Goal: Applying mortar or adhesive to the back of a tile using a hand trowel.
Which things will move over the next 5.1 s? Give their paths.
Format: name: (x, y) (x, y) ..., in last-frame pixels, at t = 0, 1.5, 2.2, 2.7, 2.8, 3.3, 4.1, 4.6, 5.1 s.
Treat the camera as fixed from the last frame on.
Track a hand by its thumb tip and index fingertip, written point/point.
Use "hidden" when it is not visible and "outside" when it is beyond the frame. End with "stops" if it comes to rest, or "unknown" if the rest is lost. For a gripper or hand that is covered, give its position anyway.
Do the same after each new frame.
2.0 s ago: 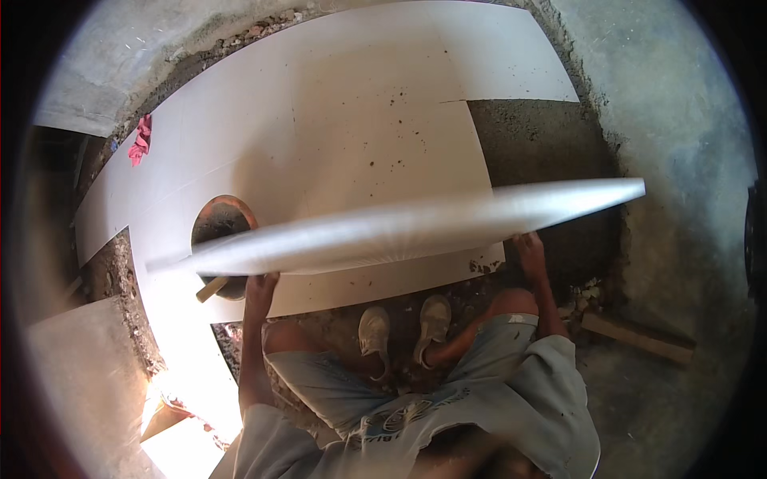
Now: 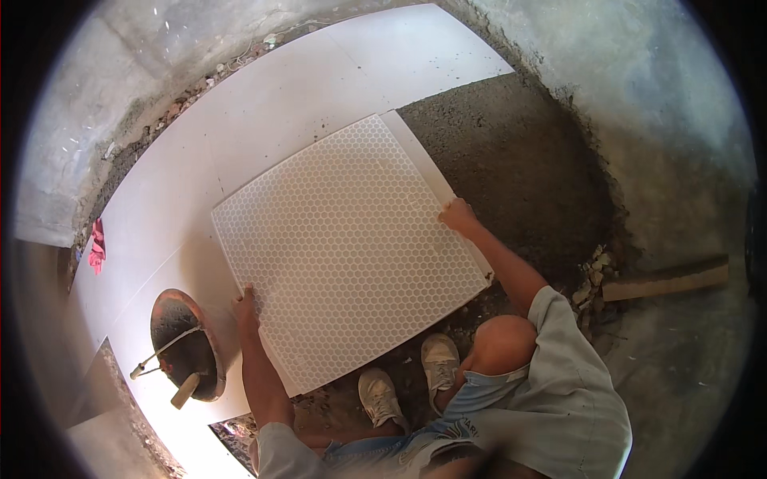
orange-rimmed mortar bucket: (188, 345) (188, 345) (188, 345) (188, 345) (188, 345) (197, 334) (215, 325) (226, 310) (230, 308)
wooden-handled trowel: (193, 380) (193, 380) (193, 380) (193, 380) (193, 380) (193, 380) (193, 380) (253, 299) (235, 273)
left hand: (252, 283)/(247, 293) (203, 234)/(198, 236) (292, 329)/(296, 322) (226, 404)/(228, 399) (187, 406)/(187, 402) (126, 328)/(134, 334) (165, 374)/(176, 362) (155, 336)/(173, 333) (157, 318)/(174, 322)
right hand: (442, 217)/(448, 209) (459, 337)/(458, 317) (503, 296)/(505, 273) (435, 184)/(427, 161) (373, 161)/(360, 138) (353, 202)/(332, 185) (241, 335)/(243, 296) (269, 318)/(267, 304) (250, 283)/(240, 275)

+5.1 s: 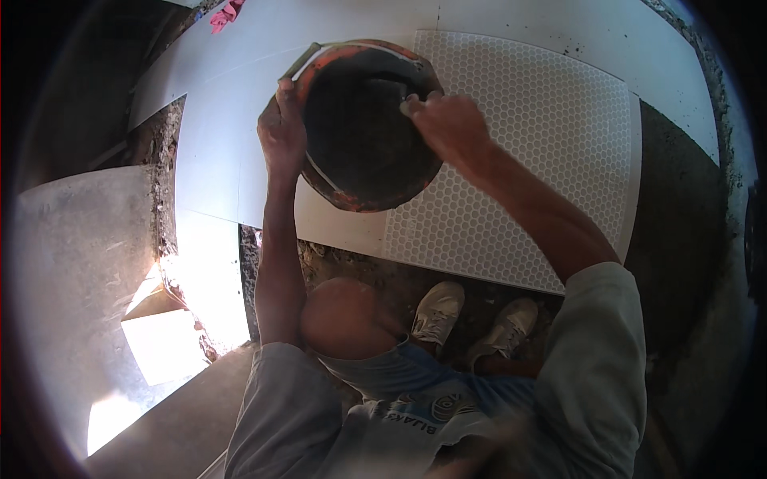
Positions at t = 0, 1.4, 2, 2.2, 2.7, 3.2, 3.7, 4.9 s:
orange-rimmed mortar bucket: (368, 126) (356, 126) (363, 112) (362, 110) (341, 107) (309, 118) (290, 152) (297, 137)
wooden-handled trowel: (404, 96) (378, 169) (381, 153) (394, 141) (557, 160) (569, 184) (561, 195) (536, 235)
left hand: (283, 80)/(296, 99) (262, 102)/(277, 106) (268, 79)/(289, 82) (265, 79)/(286, 79) (245, 90)/(266, 94) (230, 111)/(245, 117) (229, 163)/(245, 172) (224, 166)/(244, 161)
right hand: (428, 117)/(422, 102) (404, 190)/(397, 174) (411, 178)/(406, 165) (431, 175)/(424, 155) (579, 212)/(584, 186) (588, 241)/(593, 217) (579, 241)/(582, 215) (557, 255)/(567, 240)

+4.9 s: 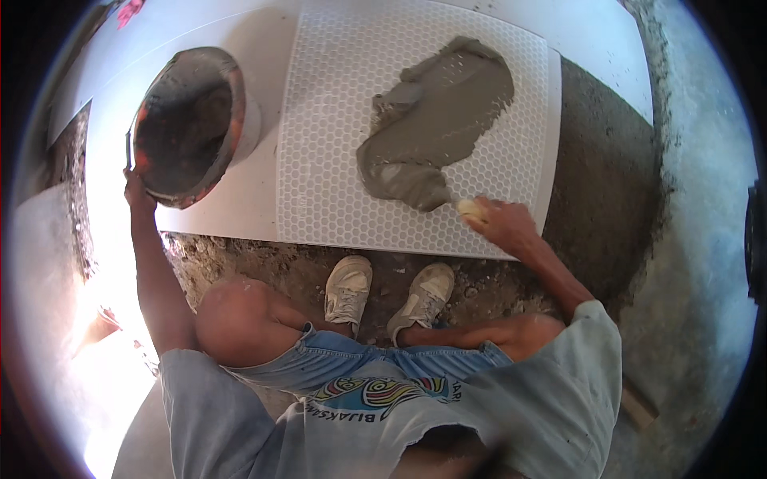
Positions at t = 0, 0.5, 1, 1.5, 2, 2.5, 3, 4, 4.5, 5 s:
wooden-handled trowel: (441, 199) (472, 119) (507, 106) (405, 77) (405, 185) (422, 65) (521, 128) (382, 45) (381, 191) (474, 231)
right hand: (468, 218)/(478, 201) (486, 140)/(503, 132) (513, 116)/(506, 137) (413, 91)/(426, 106) (425, 207)/(437, 184) (431, 85)/(450, 77) (534, 137)/(540, 154) (386, 57)/(404, 73) (400, 200)/(416, 184) (473, 262)/(491, 249)

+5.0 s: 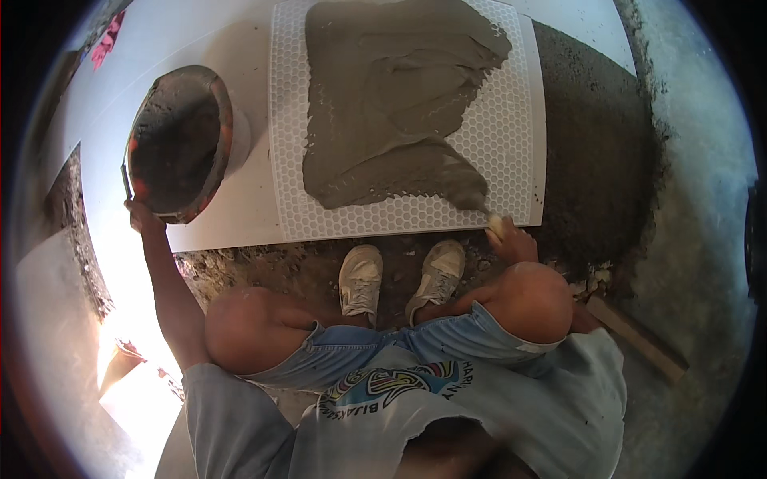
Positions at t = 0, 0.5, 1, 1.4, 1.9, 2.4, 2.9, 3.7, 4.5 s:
orange-rimmed mortar bucket: (183, 144) (174, 146) (176, 143) (181, 141) (173, 153) (174, 146) (181, 151) (183, 151) (186, 171)
wooden-handled trowel: (478, 204) (400, 143) (466, 219) (462, 182) (508, 73) (489, 219) (443, 104) (412, 130) (484, 39)
left hand: (126, 196)/(143, 188) (124, 198)/(140, 192) (125, 199)/(143, 183) (125, 196)/(143, 185) (122, 204)/(137, 193) (123, 199)/(139, 186) (125, 201)/(140, 195) (130, 201)/(146, 189) (129, 212)/(145, 200)
right hand: (482, 234)/(498, 219) (418, 190)/(408, 157) (482, 247)/(484, 227) (484, 210)/(480, 184) (523, 96)/(526, 83) (509, 240)/(512, 218) (464, 124)/(457, 102) (430, 147)/(439, 139) (484, 45)/(489, 53)

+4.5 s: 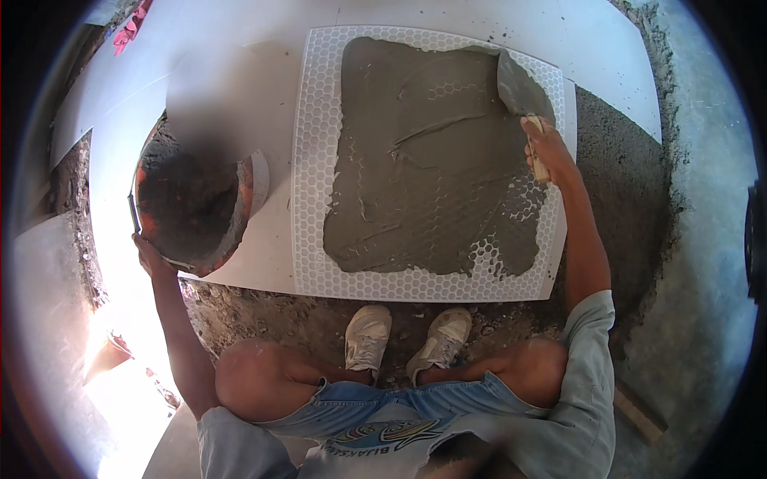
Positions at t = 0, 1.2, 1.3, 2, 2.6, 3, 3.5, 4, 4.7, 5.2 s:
orange-rimmed mortar bucket: (197, 198) (193, 163) (196, 159) (203, 166) (181, 170) (188, 167) (184, 167) (190, 161) (189, 170) (190, 173)
wooden-handled trowel: (525, 108) (386, 234) (389, 244) (456, 188) (513, 269) (367, 274) (522, 242) (487, 278) (539, 204) (556, 161)
left hand: (135, 234)/(152, 222) (129, 218)/(144, 211) (131, 215)/(147, 208) (134, 213)/(149, 208) (127, 221)/(141, 208) (130, 219)/(146, 210) (131, 219)/(147, 207) (129, 220)/(143, 208) (131, 223)/(145, 213) (132, 225)/(149, 213)
right hand: (525, 116)/(526, 122) (408, 249)/(408, 229) (410, 256)/(410, 237) (467, 217)/(472, 197) (511, 302)/(522, 285) (403, 299)/(392, 273) (516, 267)/(530, 249) (488, 298)/(497, 286) (539, 223)/(547, 216) (554, 176)/(556, 184)

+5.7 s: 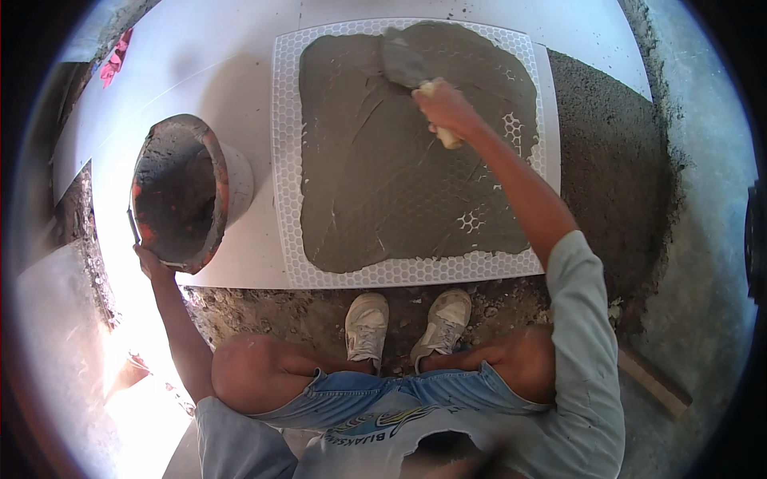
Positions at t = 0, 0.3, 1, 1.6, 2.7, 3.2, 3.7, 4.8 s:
orange-rimmed mortar bucket: (185, 193) (189, 185) (188, 187) (188, 194) (193, 181) (190, 178) (184, 182) (180, 186)
wooden-handled trowel: (416, 81) (376, 146) (473, 114) (499, 75) (346, 113) (375, 243) (507, 205) (526, 133)
right hand: (415, 92)/(428, 96) (395, 160)/(402, 144) (478, 128)/(491, 122) (500, 82)/(506, 91) (364, 125)/(369, 114) (404, 248)/(400, 228) (515, 227)/(525, 219) (535, 159)/(542, 142)

